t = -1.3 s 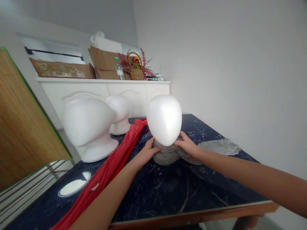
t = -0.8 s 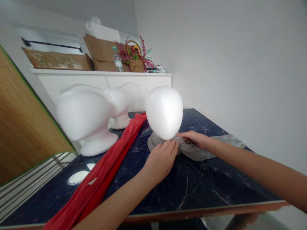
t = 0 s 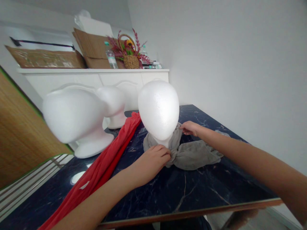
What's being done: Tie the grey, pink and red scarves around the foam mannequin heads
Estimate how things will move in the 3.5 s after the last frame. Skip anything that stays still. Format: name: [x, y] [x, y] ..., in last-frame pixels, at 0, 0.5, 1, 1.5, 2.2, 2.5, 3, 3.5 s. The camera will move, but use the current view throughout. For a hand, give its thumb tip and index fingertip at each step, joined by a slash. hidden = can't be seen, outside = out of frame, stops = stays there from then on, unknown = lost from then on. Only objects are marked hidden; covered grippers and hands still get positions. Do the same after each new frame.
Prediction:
white foam mannequin head: [159, 112] [159, 112] [159, 112] [159, 112] [159, 112] [159, 112] [161, 114] [120, 87]
grey scarf: [187, 155] [183, 164] [179, 164] [178, 147] [170, 152] [193, 156] [195, 165] [195, 165]
left hand: [166, 164]/[169, 164] [162, 171]/[165, 159] [148, 163]/[152, 167] [131, 145]/[137, 149] [143, 150]/[146, 145] [132, 144]/[132, 149] [171, 141]/[152, 123] [134, 144]/[113, 124]
right hand: [177, 125]/[178, 128] [182, 141]/[178, 136] [186, 148]/[183, 148] [207, 135]/[202, 136] [184, 153]/[178, 150] [215, 147]/[209, 150] [182, 139]/[177, 127] [181, 158]/[171, 137]

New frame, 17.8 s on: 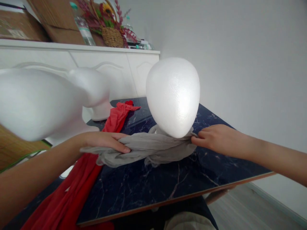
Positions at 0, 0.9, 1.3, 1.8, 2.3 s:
grey scarf: [151, 148] [160, 164] [169, 161] [166, 171] [179, 169]
right hand: [202, 139]/[196, 142] [194, 154]/[194, 143] [195, 138]/[190, 134] [192, 127]/[190, 123] [194, 139]/[189, 124]

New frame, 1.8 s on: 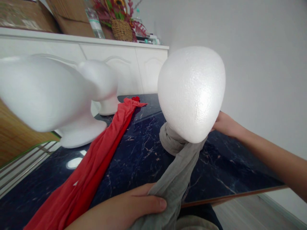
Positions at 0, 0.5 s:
grey scarf: [177, 172] [193, 172]
left hand: [170, 201]/[178, 197] [173, 172]/[172, 158]
right hand: [204, 127]/[202, 123] [208, 140]/[202, 124]

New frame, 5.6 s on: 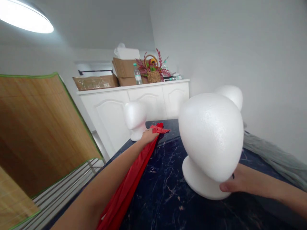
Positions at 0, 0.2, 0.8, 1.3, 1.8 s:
coral pink scarf: [127, 182] [149, 152] [139, 154] [127, 147] hidden
left hand: [159, 133]/[155, 130] [161, 131]/[155, 128] [156, 115]/[151, 108] [126, 132]/[132, 119] unknown
right hand: [220, 186]/[209, 161] [230, 192]/[211, 157] [236, 183]/[219, 161] [258, 142]/[253, 117] unknown

